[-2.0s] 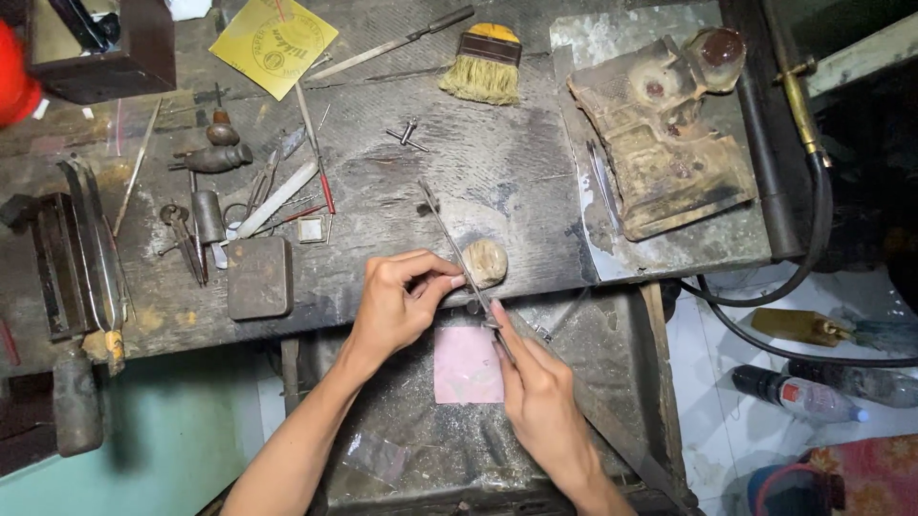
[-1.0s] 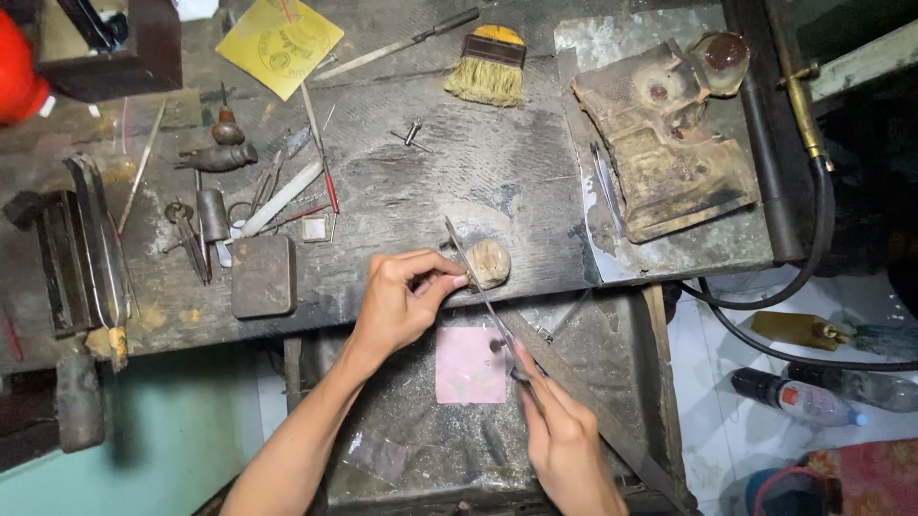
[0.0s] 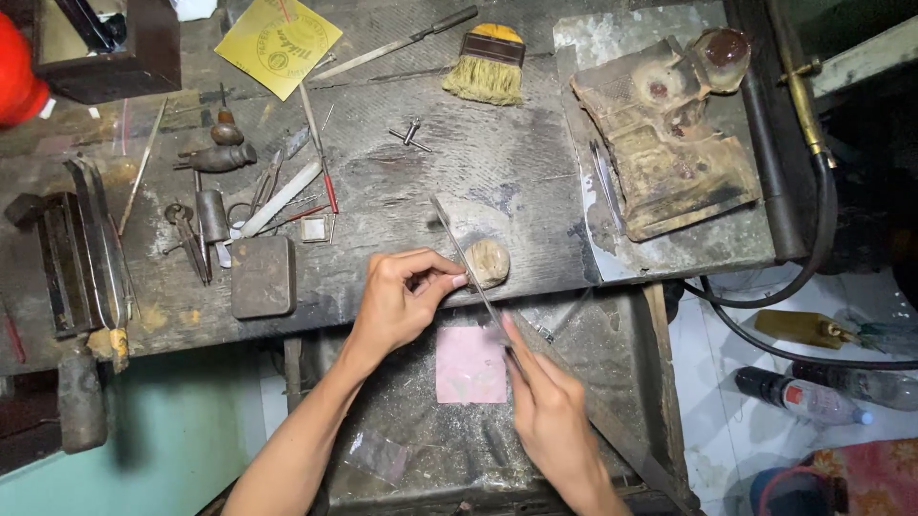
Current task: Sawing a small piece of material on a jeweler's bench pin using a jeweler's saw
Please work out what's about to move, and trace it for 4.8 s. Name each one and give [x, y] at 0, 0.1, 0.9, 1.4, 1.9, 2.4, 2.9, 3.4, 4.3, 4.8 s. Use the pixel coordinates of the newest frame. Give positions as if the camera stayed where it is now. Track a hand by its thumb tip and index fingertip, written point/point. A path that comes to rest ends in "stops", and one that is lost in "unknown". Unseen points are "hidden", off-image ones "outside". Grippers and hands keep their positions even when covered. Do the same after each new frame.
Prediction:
jeweler's saw: [482, 295] [475, 285] [472, 281] [483, 296] [496, 321] [514, 289] [558, 297] [589, 289] [563, 296] [551, 302]
white wax stick: [281, 198] [281, 198] [281, 198] [281, 198] [281, 198] [281, 198] [281, 198] [281, 198] [285, 199] [318, 210]
small flat metal strip: [468, 278] [468, 279] [468, 281] [469, 280] [466, 281] [468, 279] [447, 280] [434, 282] stops
left hand: [463, 275]/[463, 279] [465, 276]/[462, 280] [465, 276]/[462, 281] [463, 276]/[462, 279] [465, 276]/[462, 279] [465, 277]/[461, 283] [449, 286]/[448, 281] [376, 288]/[360, 304] [285, 215]/[269, 193] [302, 228]/[305, 208]
right hand: [510, 373]/[509, 320] [508, 364]/[507, 315] [498, 355]/[498, 305] [511, 382]/[510, 320] [529, 409]/[526, 350] [532, 372]/[531, 352] [567, 381]/[571, 352] [554, 389]/[573, 344] [546, 399]/[558, 362] [538, 406]/[550, 368]

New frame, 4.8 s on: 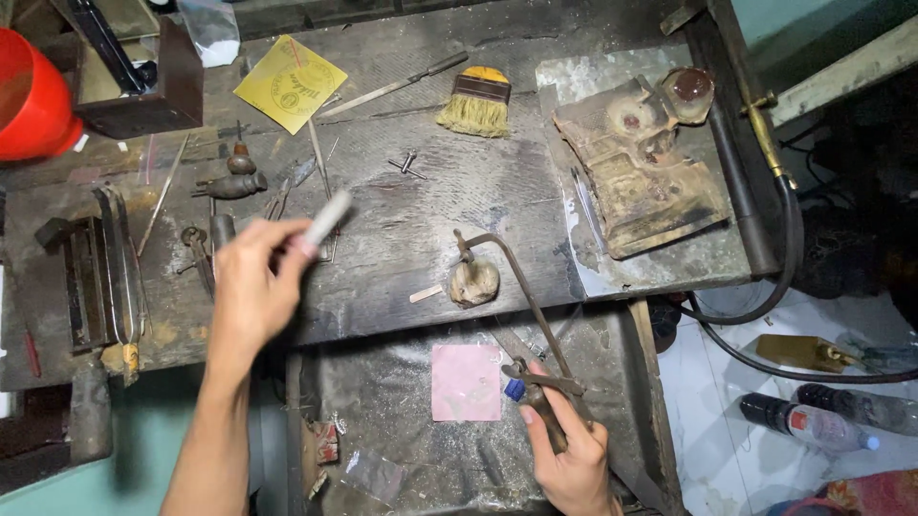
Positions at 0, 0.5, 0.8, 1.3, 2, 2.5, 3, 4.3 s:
jeweler's saw: [536, 312] [486, 343] [485, 343] [529, 328] [543, 321] [535, 315] [466, 299] [486, 328]
white wax stick: [321, 226] [442, 390] [423, 360] [279, 213] [260, 207] stops
small flat metal strip: [425, 294] [425, 294] [425, 294] [425, 294] [425, 294] [452, 285] [453, 291] [459, 289]
left hand: [306, 243]/[310, 225] [438, 384]/[461, 365] [415, 363]/[437, 338] [273, 236]/[265, 204] [401, 285]/[393, 264] [446, 287]/[443, 289] [455, 288]/[455, 286] [449, 292]/[454, 290]
right hand: [525, 412]/[536, 375] [502, 435]/[513, 407] [500, 437]/[510, 408] [523, 425]/[538, 397] [531, 418]/[542, 387] [525, 417]/[513, 407] [497, 362]/[493, 327] [515, 409]/[515, 378]

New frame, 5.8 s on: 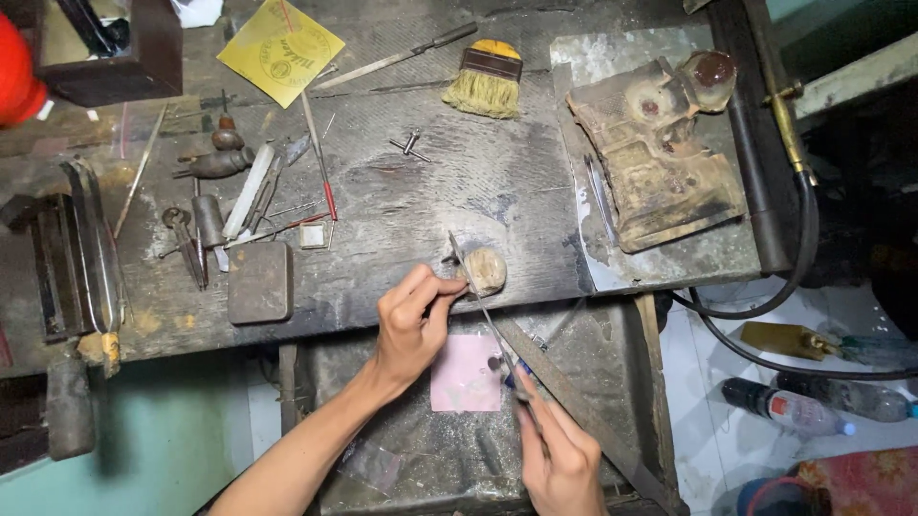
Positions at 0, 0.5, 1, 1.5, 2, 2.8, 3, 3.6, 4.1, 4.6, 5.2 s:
jeweler's saw: [493, 330] [488, 319] [478, 298] [471, 286] [468, 287] [479, 300] [484, 313] [493, 327] [482, 307] [470, 291] [487, 317]
right hand: [520, 415]/[523, 374] [515, 403]/[517, 360] [502, 381]/[505, 335] [490, 359]/[494, 317] [497, 357]/[494, 313] [500, 376]/[505, 333] [511, 397]/[512, 348] [520, 412]/[523, 364] [509, 388]/[511, 343] [498, 363]/[499, 320] [514, 399]/[515, 350]

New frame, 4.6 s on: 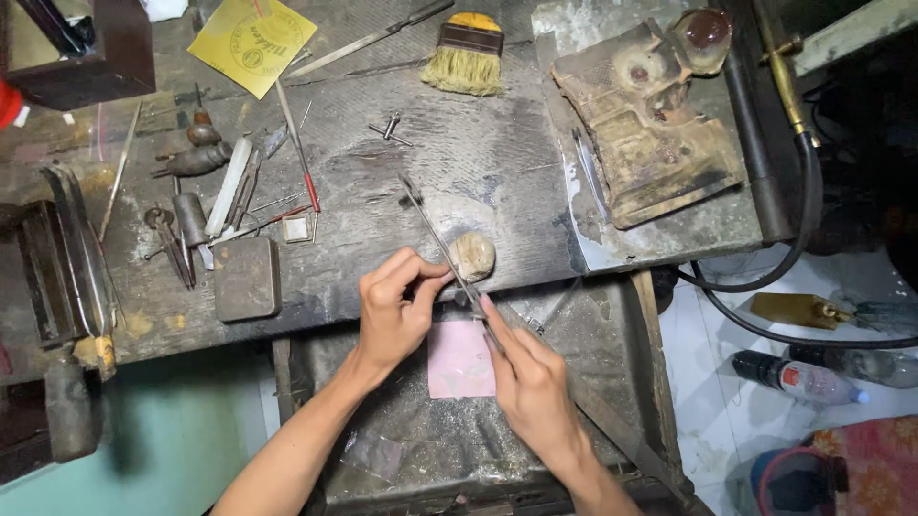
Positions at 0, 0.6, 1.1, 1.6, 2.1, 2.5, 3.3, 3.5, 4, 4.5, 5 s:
jeweler's saw: [458, 275] [476, 301] [479, 305] [533, 290] [556, 286] [555, 284] [574, 278] [572, 276] [567, 276] [553, 282] [549, 285]
small flat metal strip: [452, 271] [452, 269] [450, 268] [442, 258] hidden hidden [442, 333] [420, 300] [402, 296] stops
left hand: [444, 270]/[444, 276] [445, 269]/[445, 274] [446, 269]/[446, 273] [423, 256]/[441, 253] [465, 264]/[464, 258] [466, 260]/[457, 260] [448, 345]/[451, 328] [418, 312]/[418, 301] [381, 312]/[390, 288] [427, 355]/[422, 351] [352, 280]/[322, 252]
right hand: [490, 347]/[487, 303] [508, 382]/[506, 333] [515, 387]/[509, 340] [546, 380]/[548, 357] [568, 381]/[568, 390] [570, 381]/[567, 394] [582, 374]/[577, 393] [580, 372]/[574, 387] [573, 371]/[570, 394] [573, 378]/[583, 351] [571, 380]/[578, 361]

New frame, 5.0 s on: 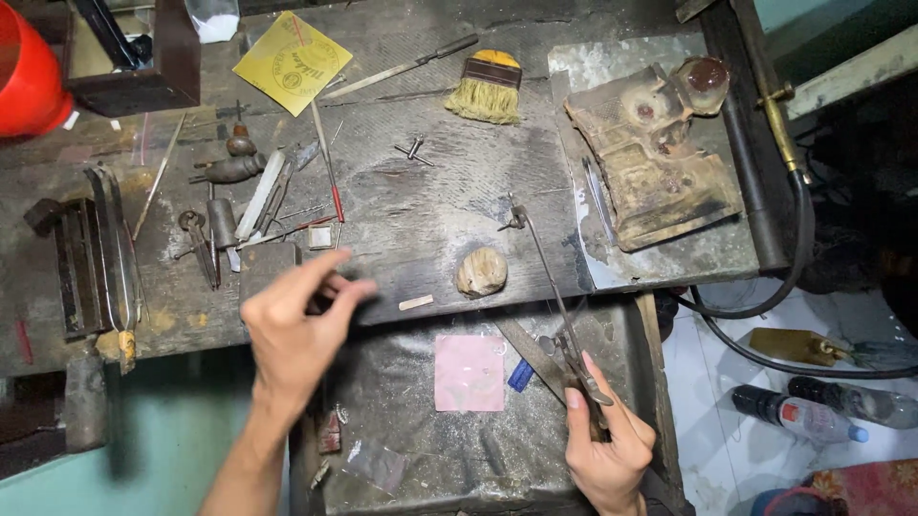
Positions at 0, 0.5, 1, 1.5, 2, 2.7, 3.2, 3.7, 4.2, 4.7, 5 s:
jeweler's saw: [558, 301] [542, 305] [524, 311] [486, 330] [486, 332] [533, 305] [539, 304] [556, 300] [558, 303] [485, 306] [471, 295]
white wax stick: [260, 195] [264, 191] [408, 298] [435, 359] [364, 288] [268, 179] stops
small flat metal strip: [416, 302] [416, 302] [416, 302] [416, 302] [416, 302] [416, 302] [416, 302] [416, 302] [427, 303] [465, 280] [464, 280]
left hand: [375, 284]/[350, 256] [271, 212]/[251, 192] [388, 303]/[406, 282] [425, 358]/[448, 336] [352, 299]/[363, 268] [263, 195]/[235, 150] [240, 178]/[212, 144] [370, 283]/[363, 264] [420, 303]/[416, 306] [466, 285]/[468, 278] [463, 283]/[460, 278]
right hand: [576, 393]/[584, 375] [566, 395]/[577, 367] [530, 421]/[538, 387] [508, 423]/[511, 394] [505, 427]/[503, 415] [541, 411]/[550, 389] [546, 410]/[553, 384] [550, 407]/[559, 376] [550, 412]/[561, 378] [521, 378]/[523, 339] [509, 361]/[507, 327]

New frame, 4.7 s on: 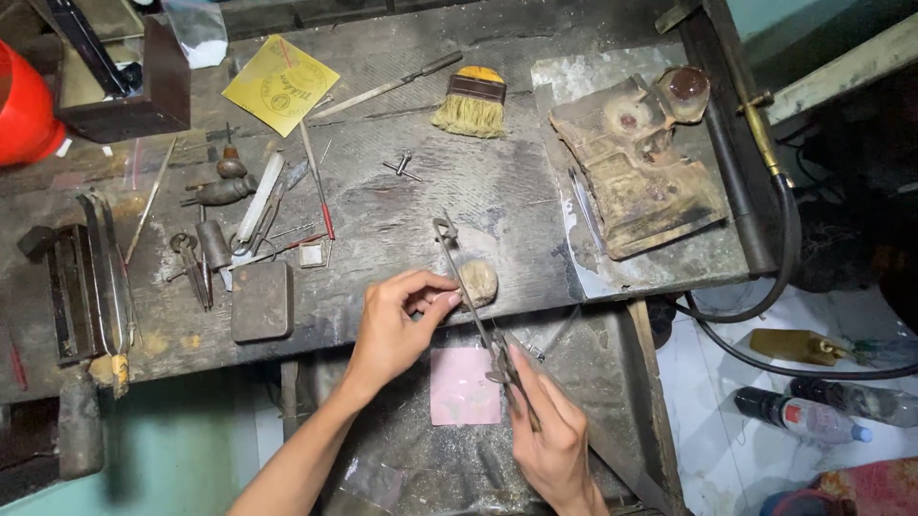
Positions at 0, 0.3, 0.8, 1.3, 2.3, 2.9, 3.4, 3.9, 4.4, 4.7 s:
jeweler's saw: [476, 318] [462, 308] [451, 306] [451, 304] [462, 311] [487, 336] [478, 317] [463, 296] [464, 297] [472, 307]
right hand: [514, 389]/[515, 350] [502, 372]/[498, 338] [490, 365]/[487, 333] [490, 366]/[487, 331] [501, 384]/[494, 337] [523, 416]/[519, 376] [510, 398]/[505, 351] [491, 361]/[488, 320] [493, 371]/[491, 325] [496, 381]/[495, 335]

